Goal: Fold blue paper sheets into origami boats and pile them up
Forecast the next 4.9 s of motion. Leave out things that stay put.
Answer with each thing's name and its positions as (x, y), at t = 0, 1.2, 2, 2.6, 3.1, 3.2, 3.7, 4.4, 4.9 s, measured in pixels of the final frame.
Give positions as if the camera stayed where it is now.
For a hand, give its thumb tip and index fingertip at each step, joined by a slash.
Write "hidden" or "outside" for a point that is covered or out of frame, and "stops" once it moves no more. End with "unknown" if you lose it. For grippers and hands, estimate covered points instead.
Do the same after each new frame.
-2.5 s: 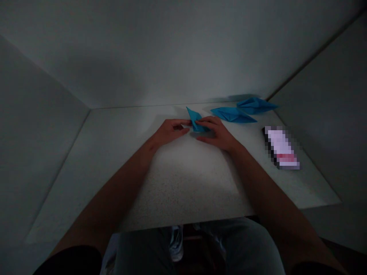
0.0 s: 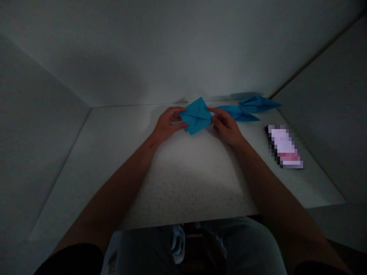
blue origami paper sheet: (196, 116) (196, 115) (196, 119) (196, 125) (197, 124) (197, 121) (200, 130) (201, 129) (199, 125)
left hand: (188, 124)/(184, 111) (188, 123)/(185, 109) (187, 118)/(183, 121) (184, 119)/(186, 118) (191, 131)/(191, 124) (190, 129)/(188, 125) (201, 138)/(195, 132) (200, 138)/(200, 121) (192, 130)/(198, 116)
right hand: (211, 118)/(206, 110) (206, 124)/(205, 115) (212, 116)/(212, 120) (208, 119)/(206, 119) (205, 124)/(209, 108) (203, 127)/(206, 109) (198, 131)/(196, 121) (198, 133)/(195, 116) (204, 124)/(199, 115)

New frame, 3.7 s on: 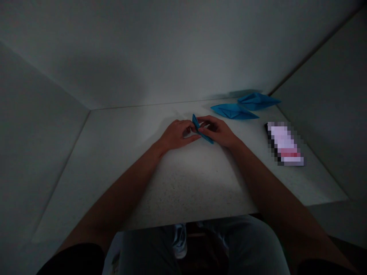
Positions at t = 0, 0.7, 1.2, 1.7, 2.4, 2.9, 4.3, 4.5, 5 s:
blue origami paper sheet: (200, 129) (200, 129) (198, 125) (196, 123) (196, 126) (196, 128) (196, 117) (195, 123) (193, 118)
left hand: (200, 138)/(194, 132) (199, 137)/(198, 120) (191, 129)/(197, 115) (193, 125)/(191, 114) (193, 120)/(188, 123) (193, 122)/(188, 124) (192, 124)/(187, 117) (192, 122)/(185, 124) (172, 105)/(177, 110)
right hand: (197, 131)/(194, 120) (197, 133)/(194, 116) (203, 124)/(198, 114) (200, 124)/(201, 117) (202, 122)/(204, 126) (202, 123)/(202, 123) (216, 110)/(218, 110) (201, 123)/(206, 125) (213, 115)/(208, 124)

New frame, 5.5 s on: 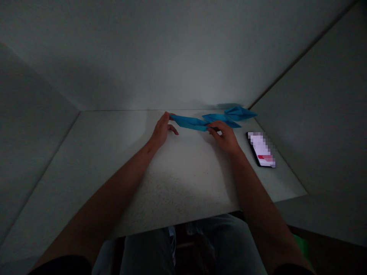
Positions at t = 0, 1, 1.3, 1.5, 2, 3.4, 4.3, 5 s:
blue origami paper sheet: (190, 123) (232, 130) (232, 127) (223, 130) (182, 134) (184, 139) (179, 149) (179, 147)
left hand: (167, 111)/(175, 118) (183, 128)/(182, 131) (187, 137)/(188, 142) (190, 140)/(192, 143) (179, 134)/(177, 123) (179, 137)/(183, 131) (180, 134)/(183, 127) (179, 130)/(184, 129)
right hand: (207, 130)/(205, 129) (227, 148)/(224, 143) (227, 142)/(224, 133) (225, 144)/(219, 136) (183, 137)/(179, 133) (185, 127)/(187, 129) (182, 131)/(186, 134) (183, 132)/(188, 135)

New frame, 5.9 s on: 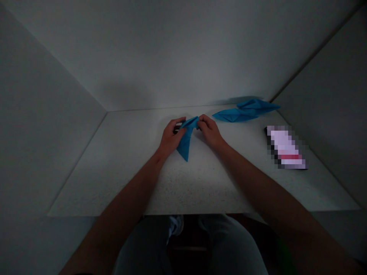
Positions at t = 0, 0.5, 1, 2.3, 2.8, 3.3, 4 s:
blue origami paper sheet: (186, 137) (190, 127) (191, 128) (194, 122) (196, 121) (185, 137) (185, 132)
left hand: (185, 128)/(186, 119) (179, 123)/(180, 120) (186, 134)/(189, 123) (181, 131)/(186, 123) (184, 130)/(185, 125) (186, 125)/(181, 120) (174, 119)/(172, 125)
right hand: (196, 122)/(199, 126) (203, 112)/(204, 120) (195, 117)/(200, 121) (202, 110)/(206, 124) (198, 117)/(202, 113) (189, 126)/(190, 128) (193, 123)/(195, 122)

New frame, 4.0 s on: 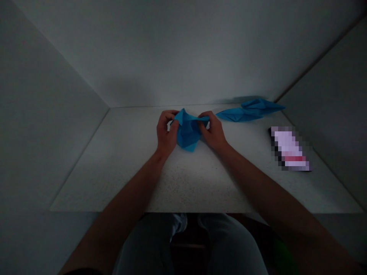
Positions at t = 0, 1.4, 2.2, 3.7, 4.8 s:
blue origami paper sheet: (188, 130) (194, 109) (171, 104) (135, 149) (108, 157)
blue paper boat: (238, 115) (238, 115) (238, 115) (238, 115) (250, 116)
left hand: (178, 117)/(175, 123) (167, 110)/(170, 117) (153, 105)/(157, 117) (134, 152)/(127, 141) (231, 118)/(233, 118)
right hand: (197, 121)/(198, 121) (220, 106)/(218, 107) (196, 124)/(196, 120) (202, 118)/(203, 117) unknown

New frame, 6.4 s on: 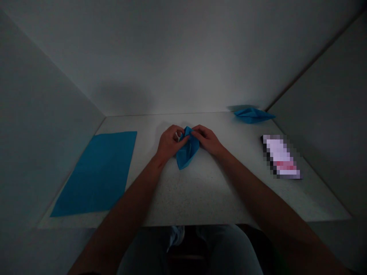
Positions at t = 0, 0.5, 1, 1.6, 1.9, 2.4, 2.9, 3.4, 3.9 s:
blue paper boat: (187, 149) (187, 150) (195, 140) (190, 131) (195, 126) (187, 135) (186, 138) (189, 133) (182, 144)
left hand: (188, 137)/(184, 134) (188, 130)/(185, 134) (196, 141)/(191, 134) (189, 134)/(183, 121) (192, 136)/(182, 119) (175, 127)/(177, 126) (186, 131)/(183, 126) (181, 128)/(180, 127) (180, 126)/(179, 126)
right hand: (190, 133)/(191, 134) (185, 144)/(189, 136) (199, 123)/(203, 130) (192, 130)/(197, 130) (198, 125)/(201, 125) (192, 134)/(196, 133) (189, 135)/(188, 129) (192, 130)/(192, 131) (187, 140)/(191, 141)

